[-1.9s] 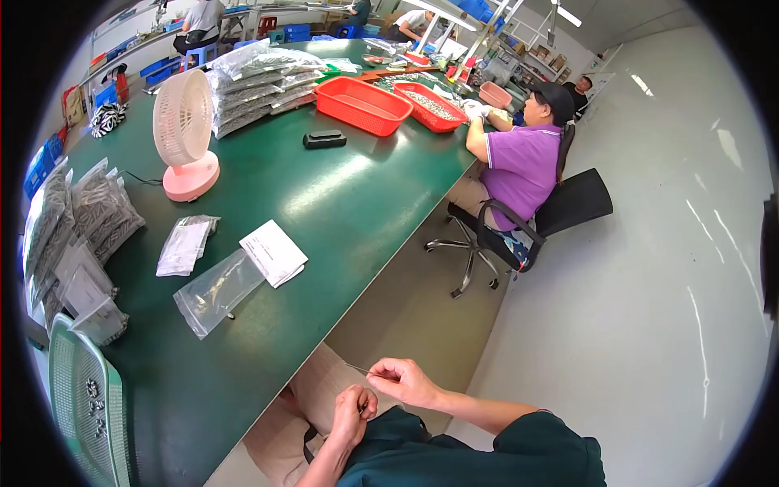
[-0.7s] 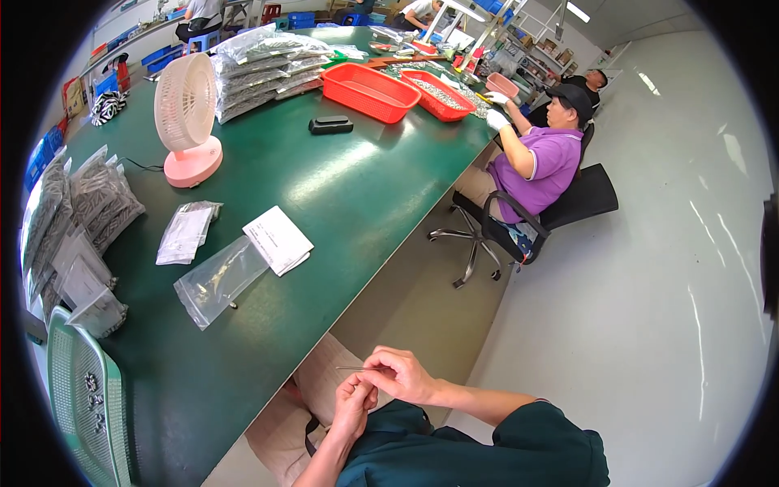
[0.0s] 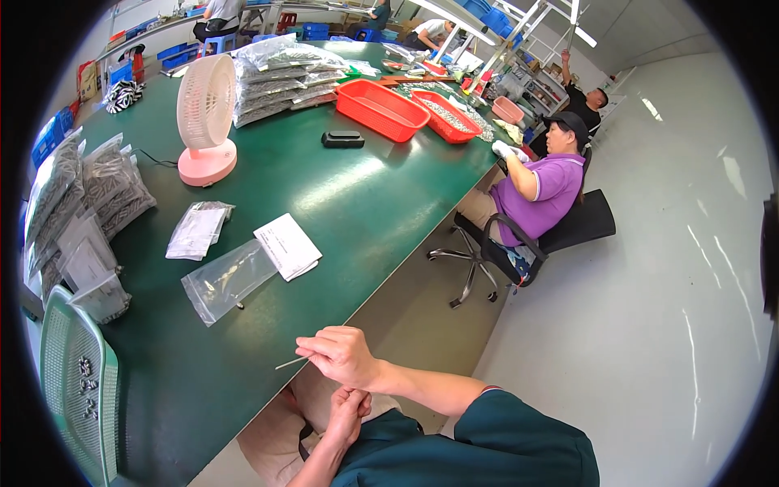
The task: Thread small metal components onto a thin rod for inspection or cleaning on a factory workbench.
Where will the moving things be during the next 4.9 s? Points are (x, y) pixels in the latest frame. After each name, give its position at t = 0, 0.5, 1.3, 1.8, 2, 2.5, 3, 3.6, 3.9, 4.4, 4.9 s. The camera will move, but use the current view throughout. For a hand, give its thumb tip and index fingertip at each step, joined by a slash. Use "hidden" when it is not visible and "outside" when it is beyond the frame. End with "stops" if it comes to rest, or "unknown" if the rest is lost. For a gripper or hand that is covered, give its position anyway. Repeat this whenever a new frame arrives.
thin metal rod: (304, 358) (317, 365) (389, 351) (427, 342) (424, 339) (416, 348) (407, 359) (400, 331) (375, 324) (342, 366) (344, 368)
small metal component: hidden hidden hidden (415, 330) (413, 328) (404, 335) (393, 354) (345, 376) (316, 387) (315, 394) (313, 400)
handful of small metal components: hidden hidden hidden (356, 392) (355, 392) (358, 385) (370, 376) (335, 384) (298, 401) (298, 408) (297, 414)
left hand: (361, 388)/(363, 393) (363, 386)/(363, 393) (367, 388)/(373, 389) (370, 385)/(374, 388) (369, 385)/(374, 387) (372, 380)/(377, 382) (388, 367)/(386, 354) (350, 374)/(351, 370) (315, 393)/(310, 387) unknown
right hand: (302, 350)/(302, 345) (305, 350)/(309, 346) (336, 348)/(333, 343) (420, 324)/(410, 330) (416, 323)/(408, 329) (407, 328)/(399, 337) (396, 347)/(389, 359) (390, 338)/(378, 351) (391, 313)/(359, 329) (325, 374)/(325, 380) (323, 377)/(330, 385)

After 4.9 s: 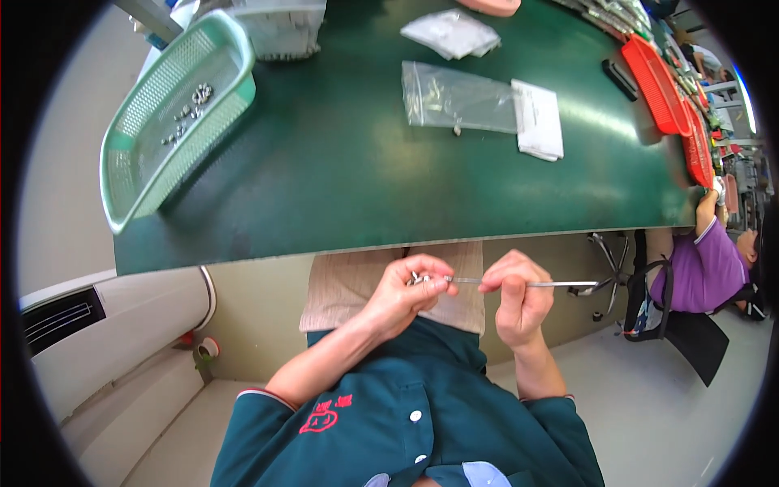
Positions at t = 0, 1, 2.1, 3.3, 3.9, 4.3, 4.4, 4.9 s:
thin metal rod: (526, 284) (543, 281) (534, 280) (568, 232) (550, 236) (507, 177) (486, 152) (489, 170)
small metal component: (448, 279) (462, 212) (469, 201) hidden hidden (413, 164) (430, 173) (436, 179)
handful of small metal components: (419, 278) (420, 213) hidden hidden hidden (366, 162) (381, 164) hidden
left hand: (441, 282)/(445, 272) (445, 202)/(456, 211) (458, 188)/(455, 207) (412, 162)/(405, 158) (400, 169)/(392, 168) (403, 160)/(402, 159) (423, 166)/(421, 172) (406, 145)/(408, 173)
right hand: (501, 274)/(490, 284) (523, 272)/(505, 245) (512, 269)/(507, 246) (580, 227)/(552, 217) (555, 226)/(527, 220) (556, 201)/(533, 201) (471, 173)/(469, 159) (440, 186)/(446, 173)

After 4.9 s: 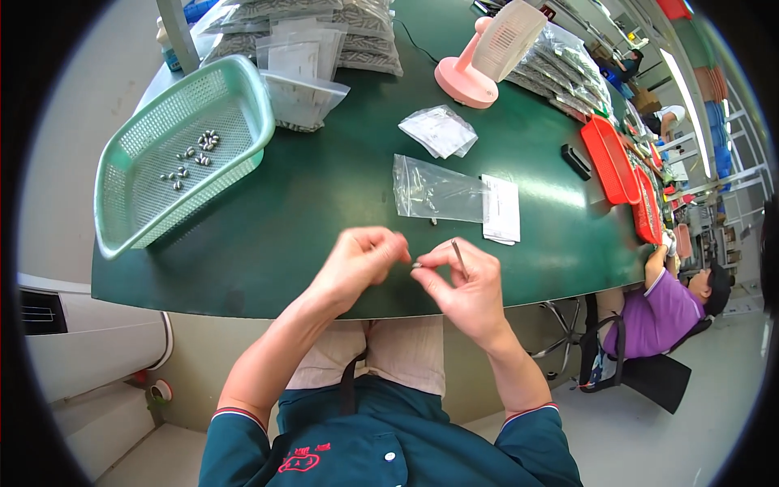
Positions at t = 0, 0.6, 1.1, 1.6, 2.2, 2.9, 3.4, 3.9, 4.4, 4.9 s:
thin metal rod: (460, 259) (453, 280) (514, 279) (527, 303) (540, 330) (497, 373) (493, 373) (492, 373) (534, 357) (578, 384)
small metal component: (416, 265) (455, 262) (483, 259) (468, 289) (507, 313) (489, 364) (486, 366) (485, 366) (511, 366) (520, 384)
handful of small metal components: hidden hidden hidden hidden hidden (463, 366) (460, 369) (459, 372) (445, 364) (412, 354)
left hand: (395, 236)/(393, 258) (332, 204)/(344, 234) (336, 204)/(347, 235) (341, 205)/(351, 235) (354, 225)/(362, 257) (482, 363)/(482, 377) (481, 366)/(479, 379) (478, 371)/(478, 379) (465, 365)/(466, 373) (434, 351)/(437, 360)
right hand: (419, 271)/(425, 261) (453, 275)/(451, 272) (470, 272)/(472, 267) (472, 296)/(473, 290) (505, 318)/(506, 313) (493, 364)/(486, 366) (489, 367)/(482, 367) (489, 365)/(482, 367) (512, 364)/(502, 363) (549, 475)/(524, 454)

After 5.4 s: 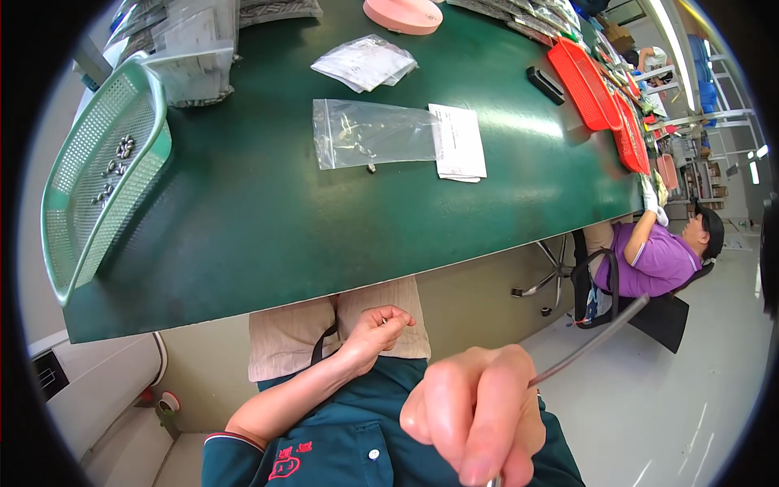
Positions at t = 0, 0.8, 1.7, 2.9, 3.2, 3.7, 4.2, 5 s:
thin metal rod: (550, 371) (413, 277) (511, 314) (389, 319) (381, 316) (418, 298) (425, 300) (476, 325)
small metal component: (494, 482) hidden (505, 299) (359, 307) (224, 275) (72, 216) (73, 213) hidden
handful of small metal components: (383, 321) hidden hidden hidden hidden hidden hidden (424, 325)
left hand: (405, 317)/(410, 326) (401, 316)/(408, 325) (415, 316)/(418, 327) (343, 297)/(353, 316) (306, 306)/(319, 319) (66, 224)/(65, 232) (72, 223)/(72, 215) (428, 293)/(453, 295)
right hand: outside (411, 268)/(412, 262) (507, 295)/(496, 299) (356, 312)/(357, 307) (349, 318)/(344, 299) (391, 296)/(389, 288) (406, 296)/(407, 288) (460, 323)/(462, 312)

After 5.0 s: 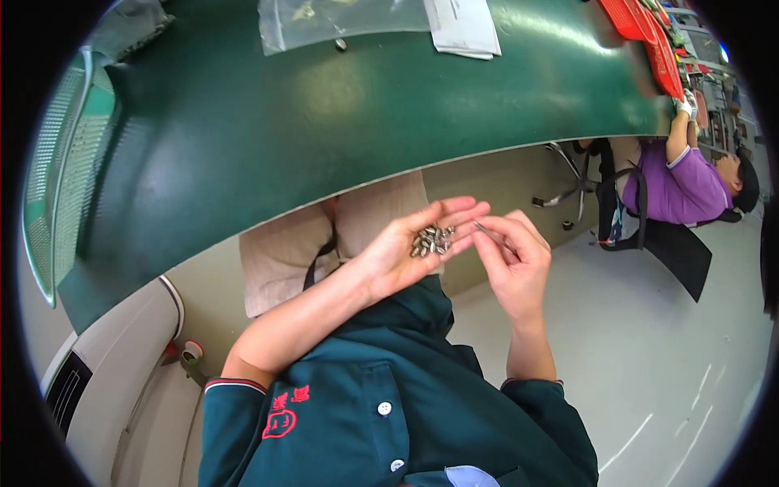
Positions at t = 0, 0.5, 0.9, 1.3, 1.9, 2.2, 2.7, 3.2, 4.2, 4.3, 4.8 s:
thin metal rod: (497, 241) (467, 241) (489, 242) (483, 245) (529, 272) (531, 269) (530, 285) (516, 291) (509, 311) (504, 314) (511, 317)
handful of small metal components: (432, 240) (430, 248) (429, 261) (431, 253) (430, 260) (428, 253) (423, 240) (406, 229) (386, 237) (383, 238) (380, 243)
small metal component: hidden (446, 244) (470, 236) (465, 242) (464, 245) (463, 246) (462, 248) (445, 228) (430, 238) stops
left hand: (435, 200)/(467, 203) (433, 207)/(467, 207) (451, 231)/(463, 236) (456, 236)/(461, 247) (454, 241)/(461, 249) unknown
right hand: (476, 238)/(478, 225) (454, 242)/(453, 232) (472, 243)/(474, 232) (466, 250)/(465, 236) (538, 267)/(506, 258) (535, 267)/(507, 260) (530, 278)/(502, 272) (502, 289)/(490, 269) (489, 322)/(477, 288) (480, 327)/(471, 289) (493, 324)/(477, 291)

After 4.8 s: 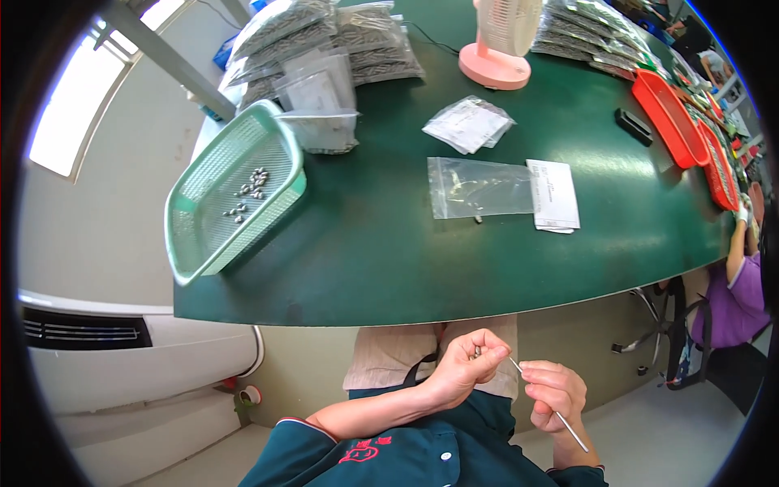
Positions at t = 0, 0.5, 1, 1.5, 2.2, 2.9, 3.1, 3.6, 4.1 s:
thin metal rod: (549, 404) (541, 409) (557, 404) (550, 406) (579, 373) (585, 336) (526, 190) (392, 92) (313, 56)
left hand: (498, 349)/(499, 356) (496, 347)/(500, 356) (498, 349)/(496, 361) (497, 344)/(499, 353) (506, 342)/(510, 356) (484, 341)/(490, 355) (403, 247)/(418, 264) (398, 183)/(407, 199) (404, 202)/(413, 218)
right hand: (535, 405)/(531, 387) (522, 414)/(524, 390) (544, 410)/(538, 391) (531, 411)/(532, 392) (572, 367)/(560, 366) (565, 319)/(563, 322) (520, 205)/(528, 205) (345, 61)/(348, 42) (323, 61)/(330, 57)

